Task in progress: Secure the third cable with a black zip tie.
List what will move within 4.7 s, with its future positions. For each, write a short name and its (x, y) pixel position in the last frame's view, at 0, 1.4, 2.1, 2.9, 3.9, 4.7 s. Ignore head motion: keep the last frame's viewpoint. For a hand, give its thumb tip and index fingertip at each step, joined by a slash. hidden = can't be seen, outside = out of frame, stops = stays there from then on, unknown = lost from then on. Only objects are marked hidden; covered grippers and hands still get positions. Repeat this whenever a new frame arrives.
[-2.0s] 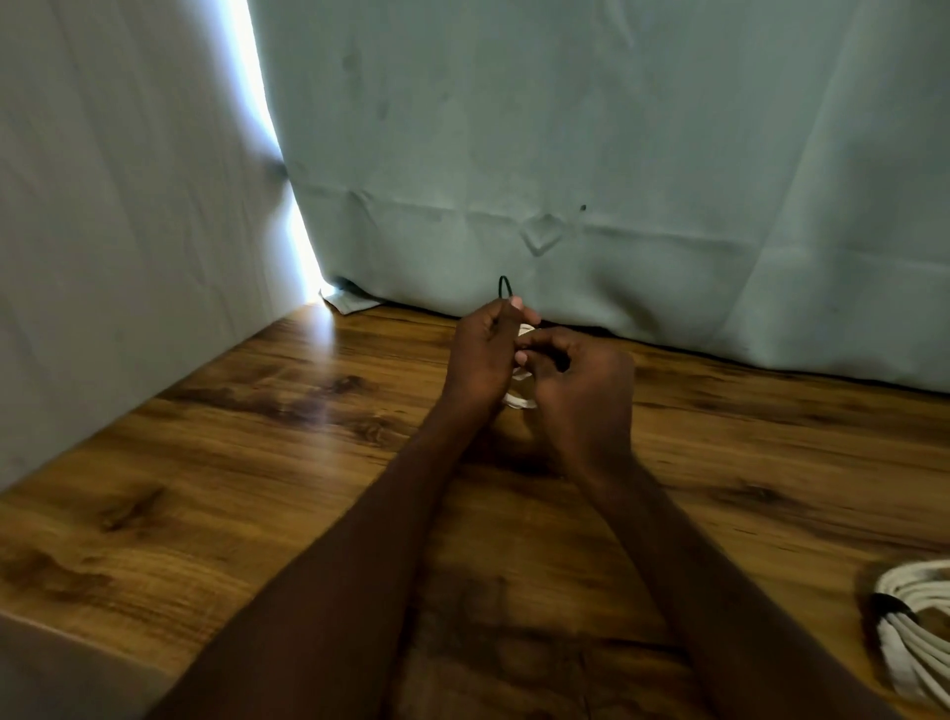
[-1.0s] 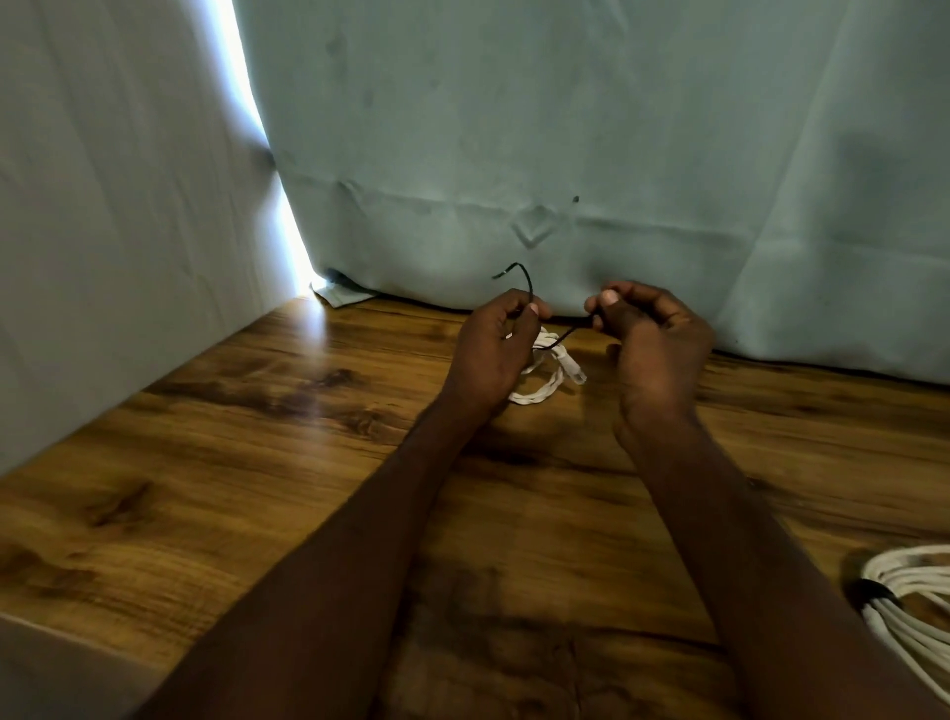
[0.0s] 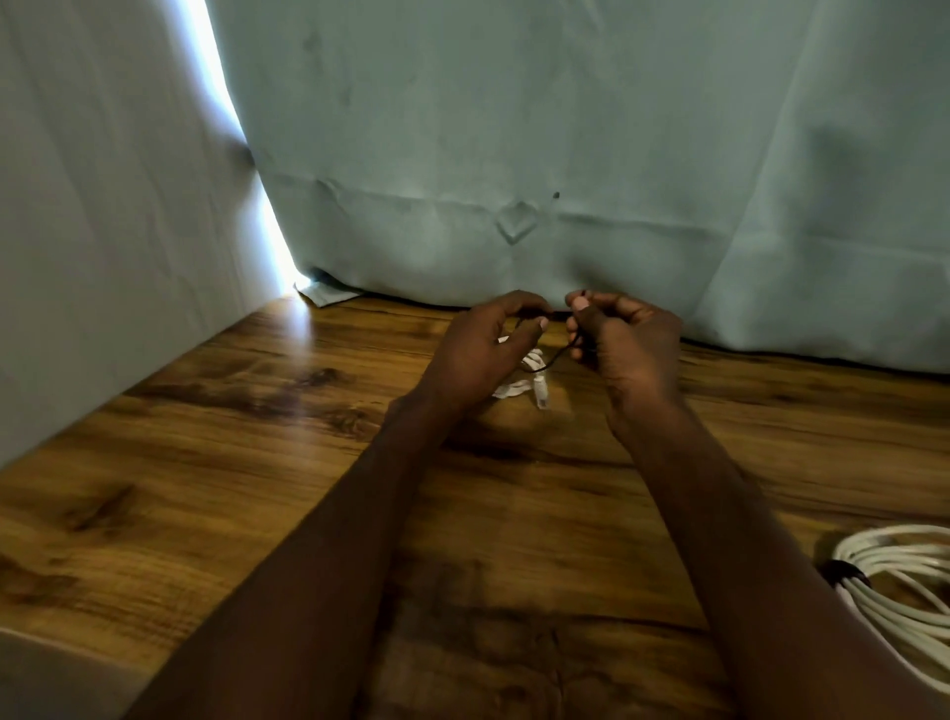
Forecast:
black zip tie: (561, 334) (556, 340) (560, 343) (562, 345) (551, 365) (547, 329)
left hand: (540, 320)/(547, 309) (543, 321)/(549, 324) (549, 328)/(550, 329) (548, 331)/(546, 333) (552, 322)/(554, 325) (531, 313)/(535, 326)
right hand: (577, 304)/(570, 300) (575, 316)/(572, 310) (573, 308)/(572, 306) (573, 313)/(568, 308) (562, 313)/(559, 309) (662, 299)/(681, 288)

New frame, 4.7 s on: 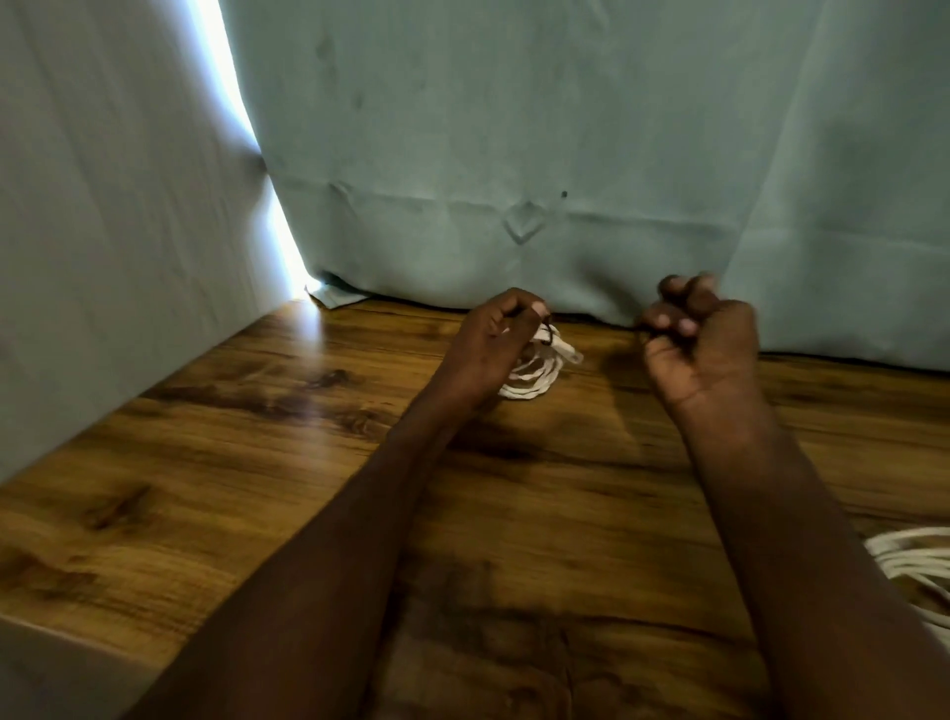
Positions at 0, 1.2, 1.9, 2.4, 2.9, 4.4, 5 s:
small coiled white cable: (534, 364) (533, 358) (542, 362) (535, 360) (536, 368) (603, 376) (548, 353)
black zip tie: (555, 328) (532, 324) (544, 330) (530, 332) (535, 318) (596, 331) (527, 316)
left hand: (539, 312)/(543, 325) (532, 337)/(542, 315) (550, 345)/(534, 324) (524, 330)/(528, 312) (525, 329)/(528, 323) (592, 345)/(609, 329) (541, 323)/(539, 315)
right hand: (672, 297)/(691, 285) (542, 350)/(545, 362) (557, 350)/(546, 364) (539, 348)/(532, 359) (547, 319)/(541, 312) (600, 337)/(591, 351) (616, 280)/(603, 286)

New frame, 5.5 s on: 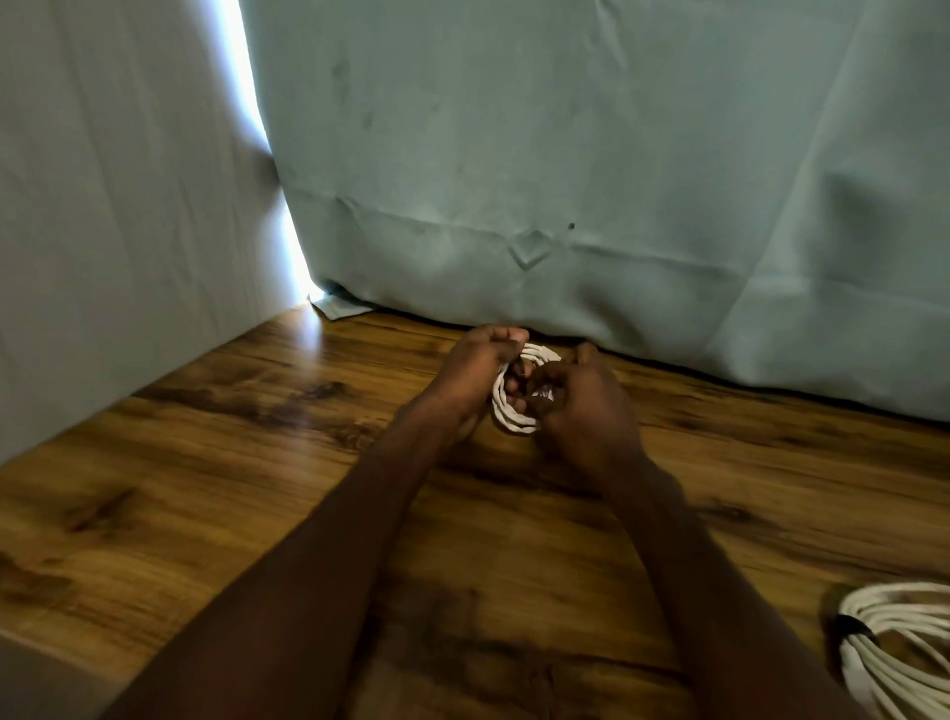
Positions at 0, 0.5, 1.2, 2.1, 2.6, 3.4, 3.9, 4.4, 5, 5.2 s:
small coiled white cable: (522, 389) (524, 395) (566, 429) (592, 438) (563, 412) (526, 407) (551, 416) (579, 423) (570, 402) (539, 395)
black zip tie: (525, 364) (524, 361) (589, 360) (605, 391) (563, 366) (516, 379) (561, 344) (587, 385) (565, 360) (532, 354)
left hand: (517, 342)/(529, 341) (517, 342)/(518, 350) (572, 388)/(575, 383) (611, 409)/(611, 391) (568, 376)/(560, 367) (518, 370)/(537, 372) (547, 363)/(554, 363) (582, 400)/(579, 350) (562, 368)/(562, 358) (542, 364)/(536, 368)
right hand: (516, 402)/(522, 387) (547, 355)/(530, 335) (621, 321)/(613, 302) (628, 391)/(621, 366) (576, 343)/(570, 349) (535, 391)/(515, 373) (554, 348)/(555, 344) (573, 362)/(572, 362) (595, 347)/(582, 362) (547, 358)/(553, 349)

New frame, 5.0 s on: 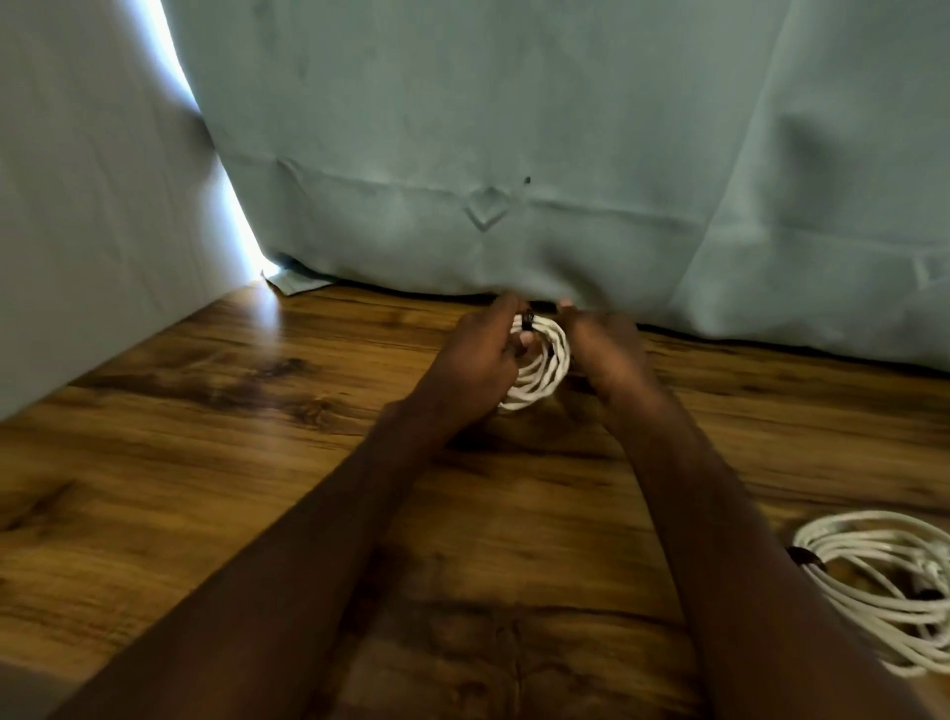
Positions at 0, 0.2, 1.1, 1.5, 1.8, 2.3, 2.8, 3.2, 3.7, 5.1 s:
small coiled white cable: (534, 362) (503, 358) (492, 361) (500, 359) (513, 366) (508, 353) (505, 358) (508, 352) (507, 354) (515, 342)
black zip tie: (527, 321) (493, 316) (491, 324) (499, 317) (518, 314) (512, 316) (514, 320) (516, 318) hidden (515, 323)
left hand: (524, 329)/(525, 319) (504, 326)/(499, 331) (490, 319)/(509, 318) (485, 308)/(507, 326) (508, 300)/(514, 320) (503, 321)/(509, 314) (509, 328)/(510, 315) stops
right hand: (557, 306)/(545, 321) (508, 319)/(514, 310) (499, 340)/(494, 315) (510, 339)/(508, 323) (513, 314)/(524, 306) (530, 307)/(530, 288) (527, 312)/(524, 302) (525, 313)/(527, 305) (517, 321)/(523, 319) (527, 319)/(529, 317)

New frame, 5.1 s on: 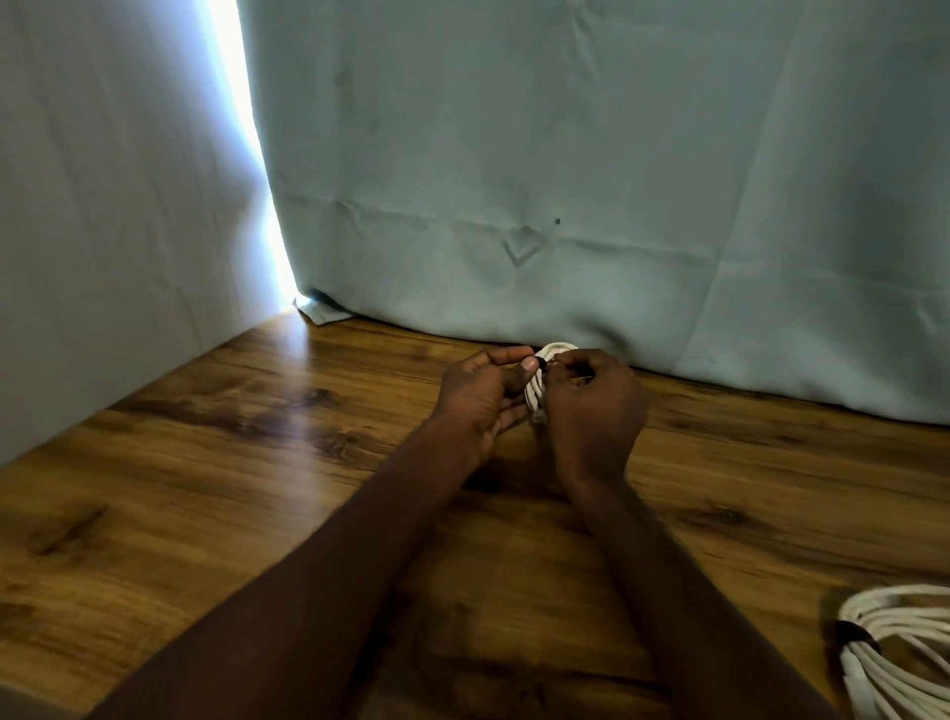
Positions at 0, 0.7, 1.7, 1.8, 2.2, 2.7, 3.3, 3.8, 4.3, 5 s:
small coiled white cable: (542, 383) (541, 385) (539, 390) (534, 388) (545, 385) (546, 384) (544, 403) (551, 404) (548, 413) (542, 410)
right hand: (554, 361)/(556, 358) (554, 359)/(556, 347) (558, 355)/(554, 334) (552, 361)/(548, 334) (560, 364)/(552, 351) (567, 358)/(558, 341) (557, 367)/(548, 354) (551, 372)/(546, 349) (542, 364)/(539, 366) (542, 351)/(536, 360)

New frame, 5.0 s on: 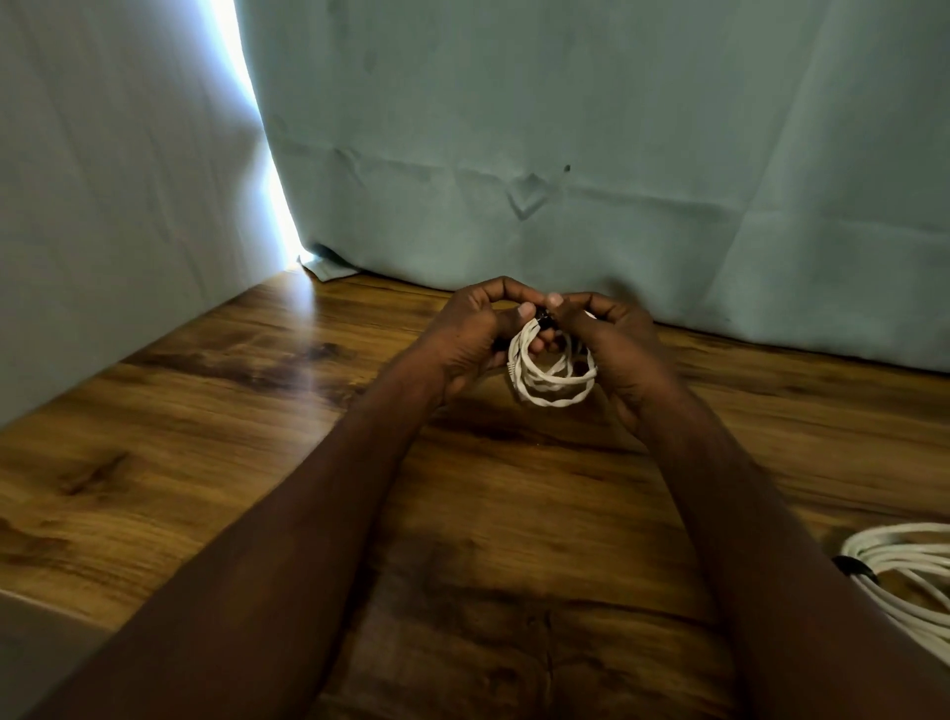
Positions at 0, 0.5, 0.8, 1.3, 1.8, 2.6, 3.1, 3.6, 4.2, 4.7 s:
small coiled white cable: (551, 361) (561, 337) (558, 331) (576, 324) (607, 337) (591, 316) (556, 308) (554, 308) (555, 310) (528, 351)
black zip tie: (543, 318) (562, 296) (569, 293) (593, 288) (623, 307) (606, 281) (596, 257) (589, 259) (588, 256) (553, 271)
left hand: (530, 314)/(542, 310) (545, 333)/(542, 324) (535, 308)/(545, 308) (562, 346)/(567, 297) (591, 362)/(586, 313) (579, 335)/(584, 333) (524, 332)/(519, 307) (520, 323)/(520, 311) (503, 294)/(489, 283) (531, 306)/(525, 301)
right hand: (551, 300)/(545, 310) (582, 304)/(567, 301) (592, 298)/(562, 302) (607, 299)/(575, 300) (657, 311)/(606, 306) (654, 278)/(624, 288) (578, 311)/(587, 298) (569, 311)/(571, 303) (574, 302)/(567, 300) (541, 327)/(541, 300)

